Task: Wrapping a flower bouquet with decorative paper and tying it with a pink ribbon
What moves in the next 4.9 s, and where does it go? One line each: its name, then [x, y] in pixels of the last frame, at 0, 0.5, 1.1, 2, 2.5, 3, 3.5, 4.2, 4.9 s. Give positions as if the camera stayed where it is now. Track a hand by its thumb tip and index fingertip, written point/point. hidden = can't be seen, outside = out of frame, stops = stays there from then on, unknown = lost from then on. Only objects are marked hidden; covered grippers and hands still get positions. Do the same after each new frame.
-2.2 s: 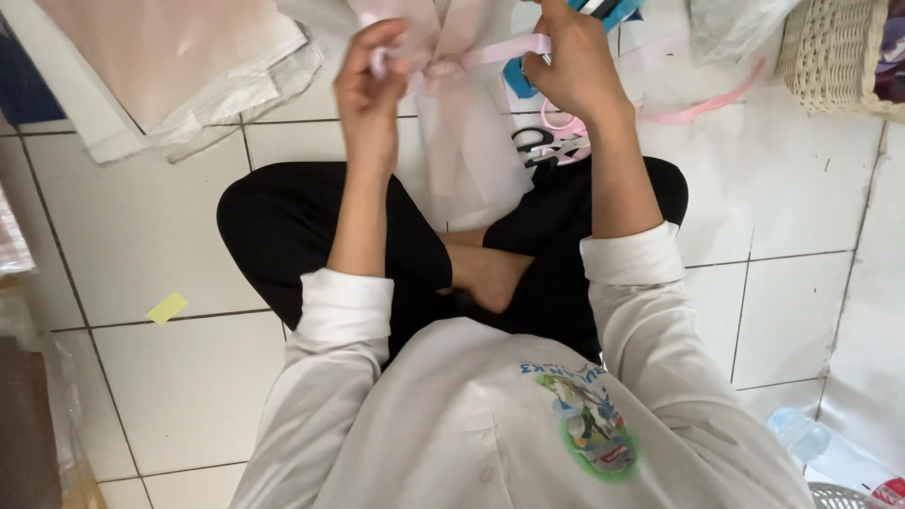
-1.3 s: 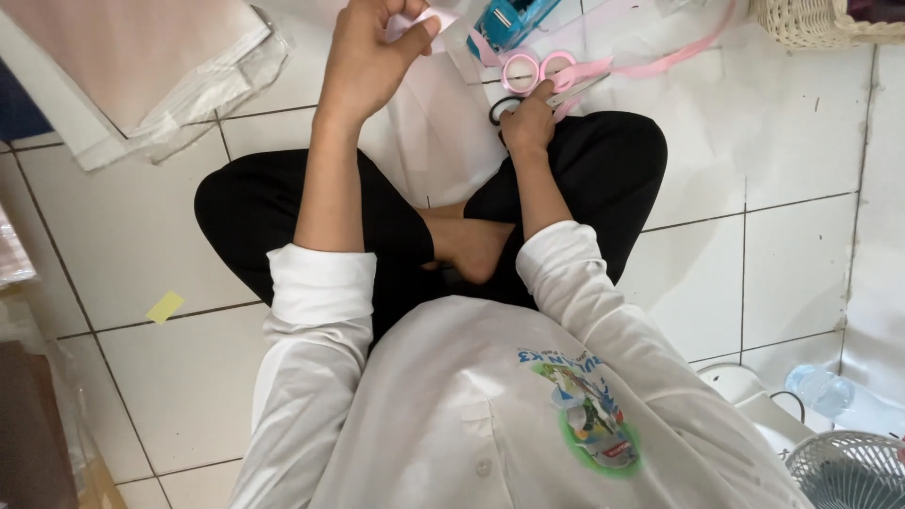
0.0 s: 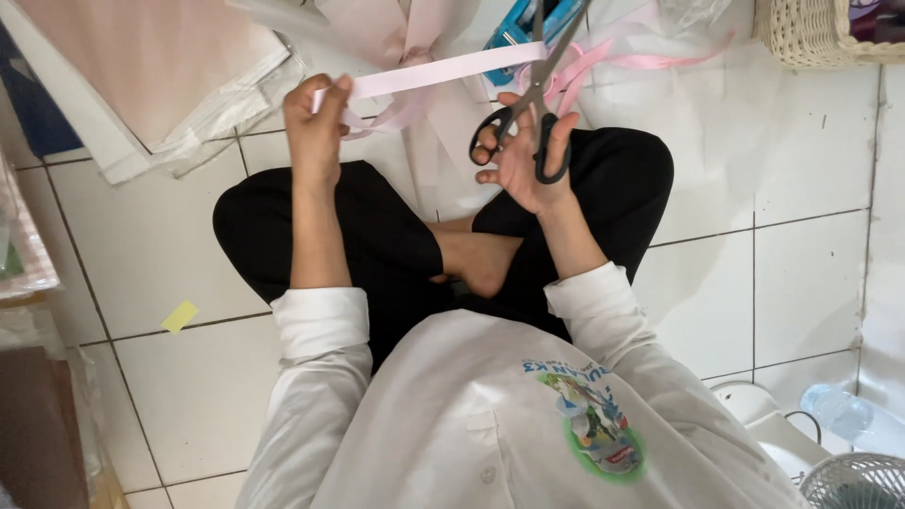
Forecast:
light pink satin ribbon: [417, 76] [408, 84] [413, 98] [398, 104] [406, 108] [446, 50] [476, 3] outside [476, 22]
black-handled scissors: [534, 96] [560, 113] [566, 112] [500, 171] [526, 145] [573, 118] stops
left hand: [344, 78]/[339, 108] [288, 106]/[274, 129] [312, 128]/[292, 138] [485, 109]/[497, 115] [497, 121]/[478, 143] [483, 70]/[481, 59] [480, 7]/[478, 12] outside/[413, 2] outside
right hand: [582, 118]/[503, 97] [585, 125]/[533, 136] [599, 129]/[529, 122] [553, 187]/[470, 195] [560, 163]/[502, 173] [510, 104]/[520, 70] [569, 49]/outside outside outside

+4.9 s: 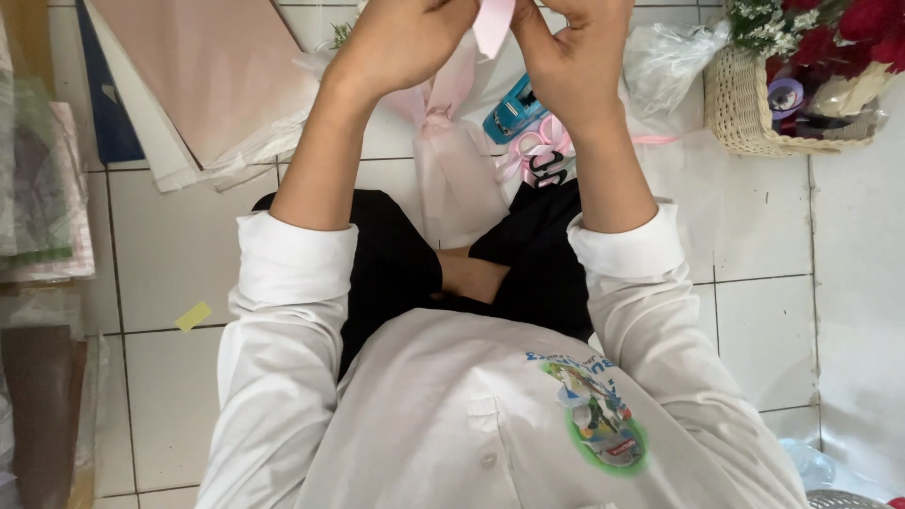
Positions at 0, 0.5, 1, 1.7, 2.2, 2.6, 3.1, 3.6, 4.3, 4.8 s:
light pink satin ribbon: [491, 28] [425, 10] [447, 47] [453, 22] [428, 118] [416, 123] [423, 123] [415, 121] [419, 122] [421, 126]
left hand: outside/[462, 10] outside/[481, 12] outside outside/[345, 40] [158, 188]/[185, 173] [398, 147]/[389, 129] [396, 136]/[401, 132] [384, 141]/[388, 142] [405, 139]/[401, 135] [394, 134]/[391, 134]
right hand: outside/[522, 6] outside outside/[480, 38] outside [688, 73]/[675, 62] [456, 126]/[451, 114] [475, 117]/[471, 114] [479, 112]/[483, 113] [432, 133]/[440, 114] [450, 122]/[449, 125]

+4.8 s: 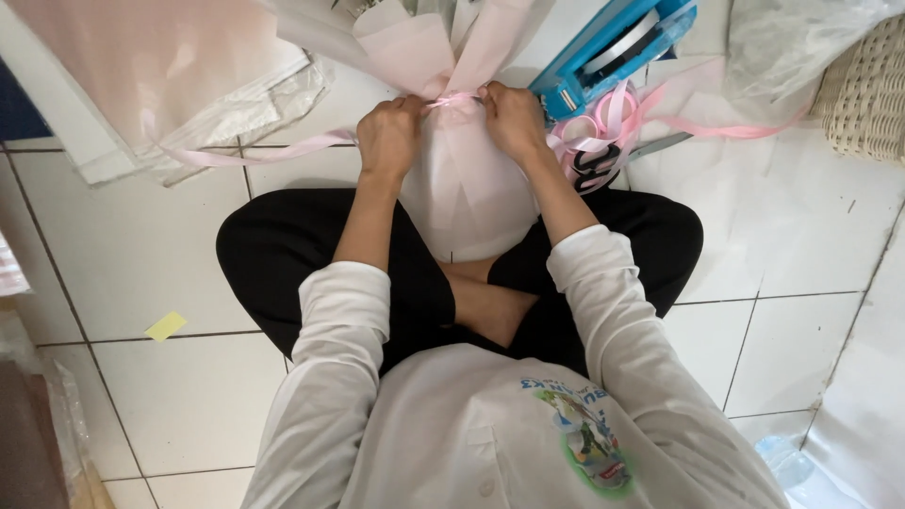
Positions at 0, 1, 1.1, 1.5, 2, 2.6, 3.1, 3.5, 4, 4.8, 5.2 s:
light pink satin ribbon: [452, 99] [476, 106] [498, 99] [503, 132] [467, 173] [469, 153] [468, 153] [455, 135] [458, 111] [448, 102] [445, 107]
left hand: [420, 108]/[416, 107] [469, 104]/[477, 91] [470, 105]/[479, 87] [471, 131]/[476, 114] [457, 125]/[461, 121] [448, 132]/[454, 106] [442, 119]/[447, 101] [445, 115]/[451, 97] [420, 108]/[415, 113] [281, 105]/[359, 116] [379, 97]/[385, 85]
right hand: [488, 96]/[486, 98] [482, 103]/[485, 86] [473, 104]/[488, 113] [540, 102]/[516, 116] [542, 214]/[504, 195] [468, 114]/[461, 109] [452, 93]/[450, 119] [482, 118]/[490, 136] [750, 84]/[729, 105] [636, 162]/[656, 171] [495, 118]/[505, 87]

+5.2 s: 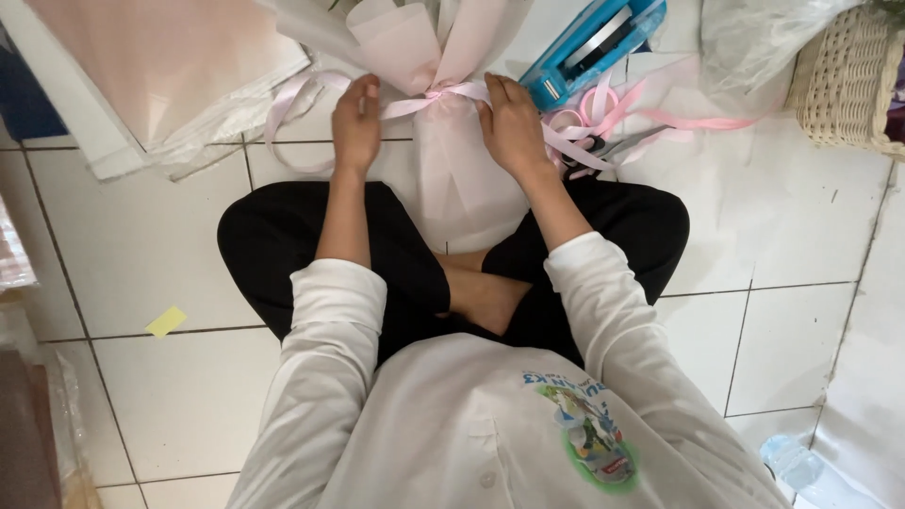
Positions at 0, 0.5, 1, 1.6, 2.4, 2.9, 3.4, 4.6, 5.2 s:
left hand: [372, 90]/[377, 80] [444, 101]/[431, 121] [444, 106]/[448, 78] [434, 96]/[440, 89] [436, 92]/[450, 101] [435, 106]/[439, 85] [412, 103]/[410, 87] [405, 113]/[396, 89] [412, 105]/[417, 102]
right hand: [481, 104]/[489, 74] [482, 99]/[481, 111] [470, 111]/[453, 96] [442, 99]/[447, 91] [454, 102]/[440, 88] [454, 81]/[450, 111] [453, 91]/[455, 101] [483, 91]/[482, 70] [473, 97]/[474, 93]

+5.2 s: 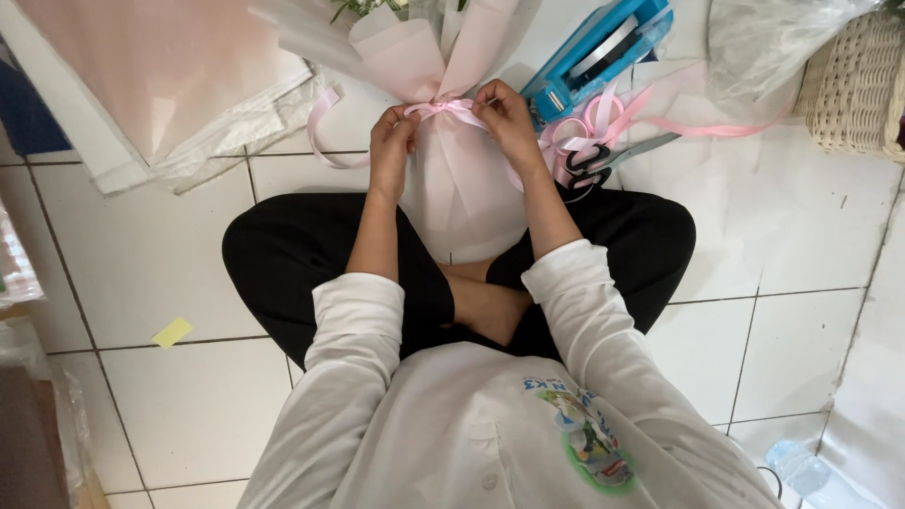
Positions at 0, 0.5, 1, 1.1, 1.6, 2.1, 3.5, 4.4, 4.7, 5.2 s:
light pink satin ribbon: [441, 109] [442, 109] [446, 107] [445, 107] [440, 108] [434, 104] [435, 122] [444, 143] [443, 163] [439, 177]
left hand: [414, 117]/[419, 115] [423, 115]/[415, 118] [408, 120]/[408, 108] [406, 123]/[402, 118] [392, 122]/[389, 126] [379, 119]/[372, 124] [424, 154]/[402, 172] [441, 197]/[451, 202] [438, 190]/[469, 199] [445, 229]/[456, 227]
right hand: [476, 109]/[476, 105] [476, 104]/[478, 114] [484, 101]/[481, 84] [489, 101]/[490, 88] [491, 98]/[479, 103] [489, 93]/[483, 105] [491, 161]/[492, 167] [463, 197]/[470, 195] [461, 248]/[464, 254] [560, 159]/[593, 154]

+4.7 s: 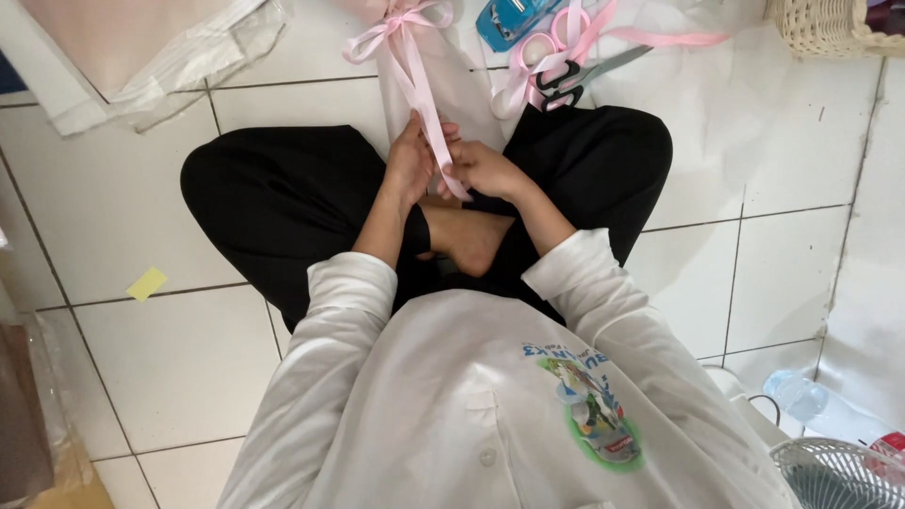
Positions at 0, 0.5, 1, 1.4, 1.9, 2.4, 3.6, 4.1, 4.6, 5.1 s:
light pink satin ribbon: [414, 78] [411, 93] [421, 128] [424, 143] stops
black-handled scissors: [580, 78] [582, 76] [587, 90] [480, 220] [475, 243] [469, 241] [466, 241] [458, 233] [458, 234] [451, 228]
left hand: [412, 110]/[447, 120] [422, 151]/[433, 149] [436, 173]/[440, 174] [439, 186]/[444, 196] [437, 200]/[442, 212] [438, 213]/[445, 213] [434, 209]/[441, 213] stops
right hand: [439, 170]/[442, 177] [543, 78]/[579, 71] [593, 92]/[582, 85] [491, 229]/[476, 229] [492, 252]/[470, 254] [485, 252]/[468, 250] [475, 264]/[473, 271] [467, 251]/[455, 248] [465, 254]/[453, 253] [459, 246]/[447, 248]

